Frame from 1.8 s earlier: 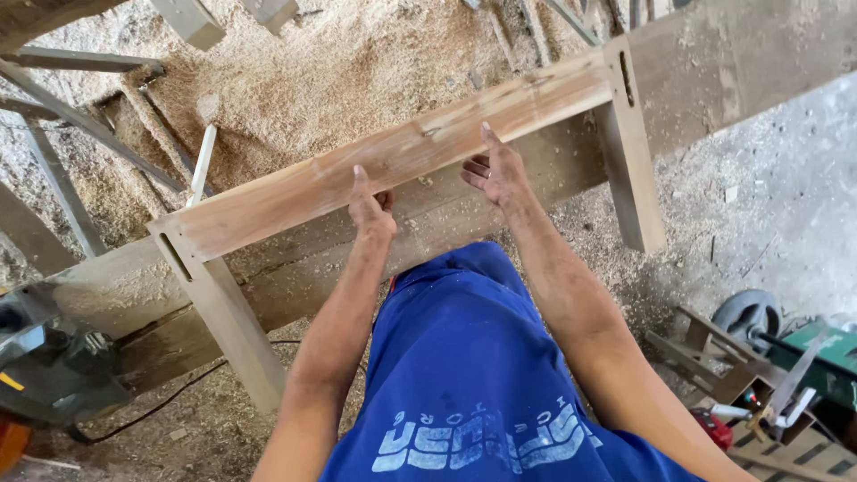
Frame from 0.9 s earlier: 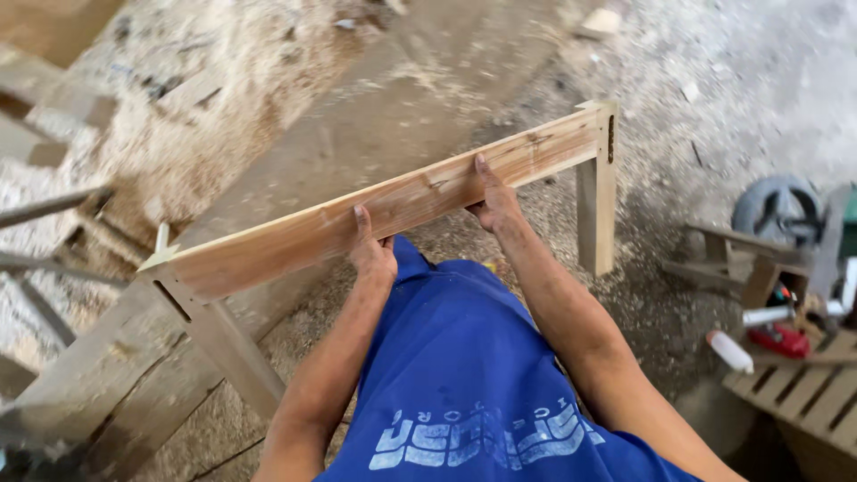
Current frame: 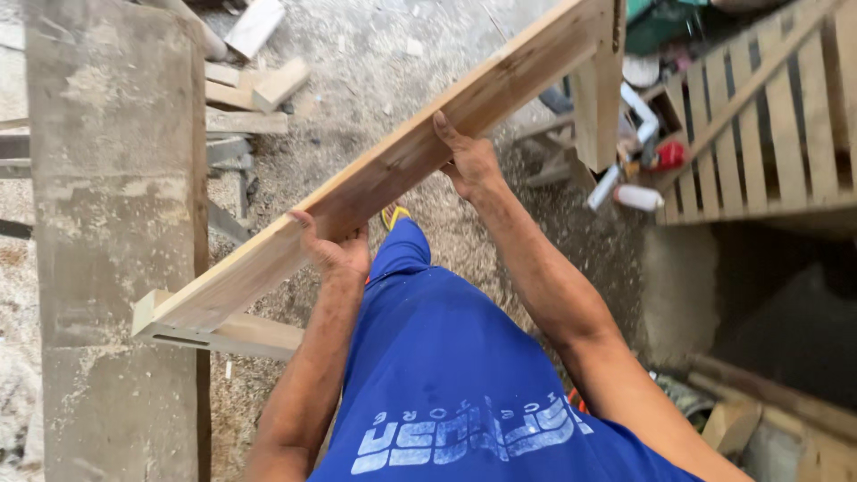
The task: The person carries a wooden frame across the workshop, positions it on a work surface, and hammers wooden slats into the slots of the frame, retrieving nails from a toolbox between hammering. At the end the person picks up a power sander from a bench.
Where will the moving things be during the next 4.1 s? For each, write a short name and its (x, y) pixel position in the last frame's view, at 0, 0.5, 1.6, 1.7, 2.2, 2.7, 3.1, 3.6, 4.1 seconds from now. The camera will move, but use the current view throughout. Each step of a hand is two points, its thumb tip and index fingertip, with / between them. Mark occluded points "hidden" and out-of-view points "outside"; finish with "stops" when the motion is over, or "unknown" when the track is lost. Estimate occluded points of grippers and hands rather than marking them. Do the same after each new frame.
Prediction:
wooden frame with two legs: (388, 167) (373, 60) outside outside outside outside outside outside outside
left hand: (294, 215)/(318, 202) (280, 124)/(314, 132) outside outside outside outside outside outside outside
right hand: (441, 118)/(439, 121) outside outside outside outside outside outside outside outside

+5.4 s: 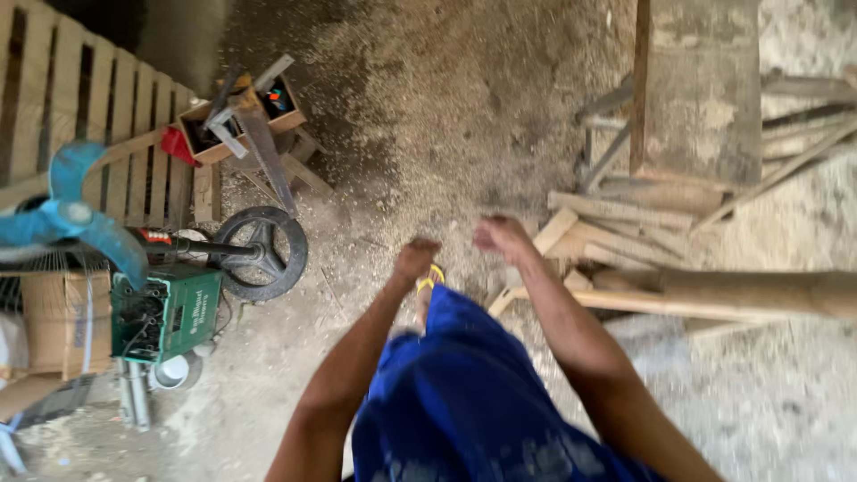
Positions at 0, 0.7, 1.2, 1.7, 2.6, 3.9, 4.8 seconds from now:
left hand: (448, 226)/(450, 221) (507, 41)/(502, 54) outside outside outside outside outside
right hand: (470, 209)/(468, 214) (532, 1)/(525, 3) outside outside outside outside outside

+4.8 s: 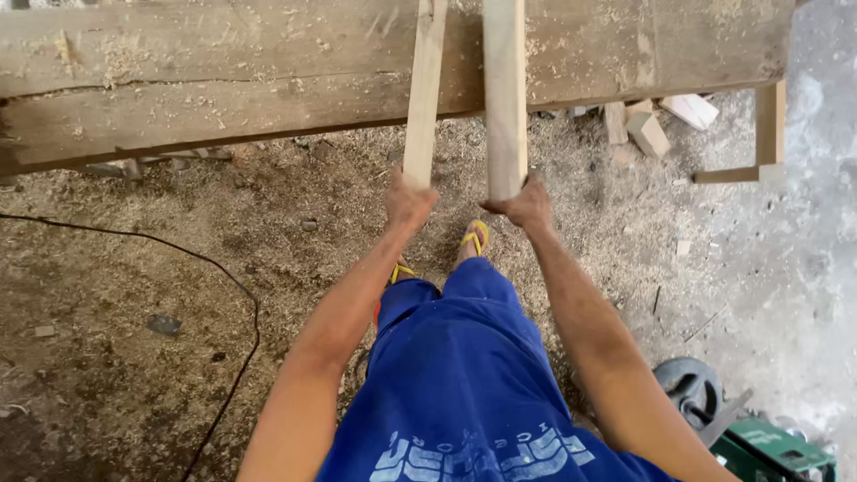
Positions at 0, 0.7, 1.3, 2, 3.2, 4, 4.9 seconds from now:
slotted wooden leg: (424, 87) (432, 64) (432, 64) (432, 64) (394, 56) (366, 22) (298, 84)
slotted wooden leg: (505, 91) (533, 62) (539, 66) (564, 108) (590, 36) stops
left hand: (432, 191)/(398, 162) (572, 122)/(557, 119) (559, 113)/(549, 131) (585, 156)/(557, 166) (382, 116)/(402, 119) (403, 99)/(360, 72) (334, 127)/(307, 129)
right hand: (484, 204)/(524, 179) (534, 176)/(560, 151) (531, 168)/(535, 165) (580, 171)/(552, 176) (447, 100)/(396, 35) (342, 43)/(356, 55) (309, 123)/(327, 127)

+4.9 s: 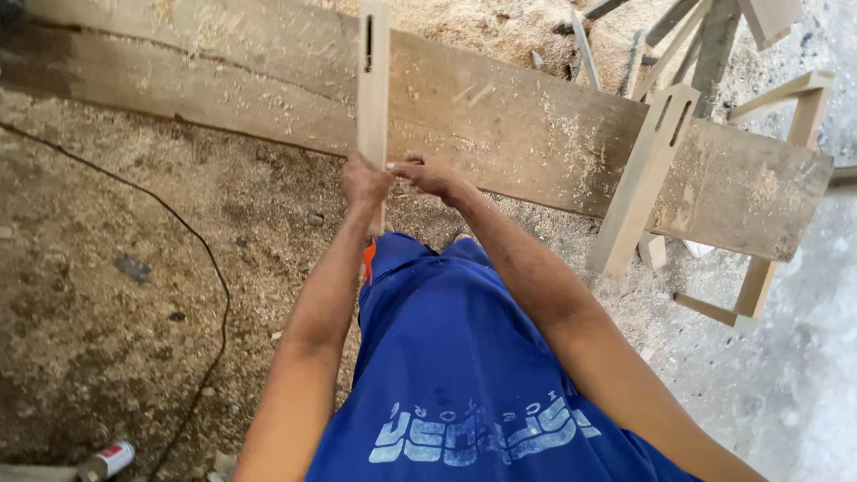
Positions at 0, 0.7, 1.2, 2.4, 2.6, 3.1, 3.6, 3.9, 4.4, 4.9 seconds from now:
slotted wooden leg: (374, 114) (347, 107) stops
long wooden plank: (770, 19) hidden hidden outside outside (666, 8) (523, 43) (467, 120) (467, 108) (467, 108)
left hand: (392, 163)/(364, 153) (496, 156)/(491, 137) (628, 103)/(615, 103) outside/(616, 27) outside/(591, 7) outside/(622, 26) (552, 119)/(548, 110) (515, 146)/(509, 141) (629, 279)/(606, 276) (575, 423)/(565, 411)
right hand: (378, 163)/(388, 165) (545, 134)/(538, 139) (693, 69)/(689, 72) (651, 47)/(674, 12) (604, 58)/(615, 19) (590, 184)/(600, 174) (656, 201)/(658, 182) (643, 177)/(652, 156) (670, 288)/(692, 291) (594, 467)/(598, 479)

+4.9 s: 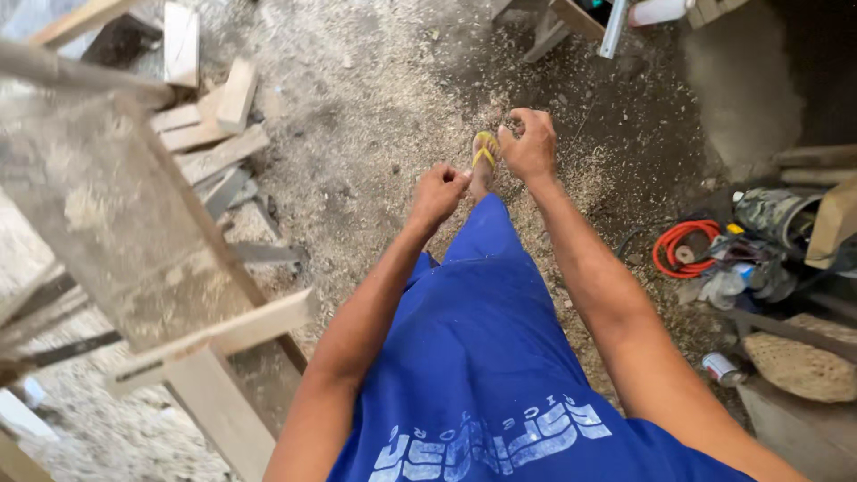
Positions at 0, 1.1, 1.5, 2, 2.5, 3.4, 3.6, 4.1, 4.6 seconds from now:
black claw hammer: hidden outside outside (314, 23) (180, 242) (119, 225) (135, 209) stops
left hand: (468, 173)/(462, 183) outside/(578, 10) outside/(541, 5) (322, 115)/(330, 127) (190, 281)/(215, 257) (169, 120)/(150, 135) (174, 43)/(175, 54) (176, 54)/(181, 65) (188, 80)/(187, 88)
right hand: (499, 125)/(509, 108) outside outside (398, 68)/(397, 95) (278, 212)/(300, 220) (174, 173)/(163, 163) (170, 52)/(179, 51) (165, 42)/(170, 43) (186, 68)/(180, 65)

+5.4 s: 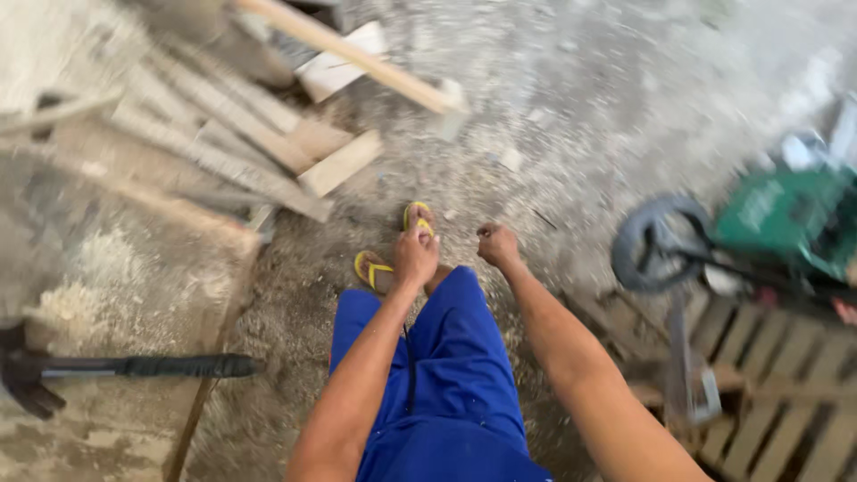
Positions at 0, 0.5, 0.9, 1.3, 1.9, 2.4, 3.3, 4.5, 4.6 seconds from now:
slotted wooden leg: outside outside outside outside outside outside outside (169, 446) (167, 449)
small metal nail: hidden (656, 407) outside hidden hidden hidden hidden hidden hidden
left hand: (445, 227)/(433, 223) (620, 382)/(608, 365) outside/(669, 460) (668, 465)/(651, 436) (380, 475)/(365, 455) outside outside (64, 471)/outside (71, 469)/outside
right hand: (473, 227)/(469, 220) (667, 397)/(659, 398) (749, 475)/(742, 475) (727, 453)/(722, 449) outside/(375, 456) outside outside/(106, 459) (223, 476)/(175, 417) (221, 477)/(170, 423)

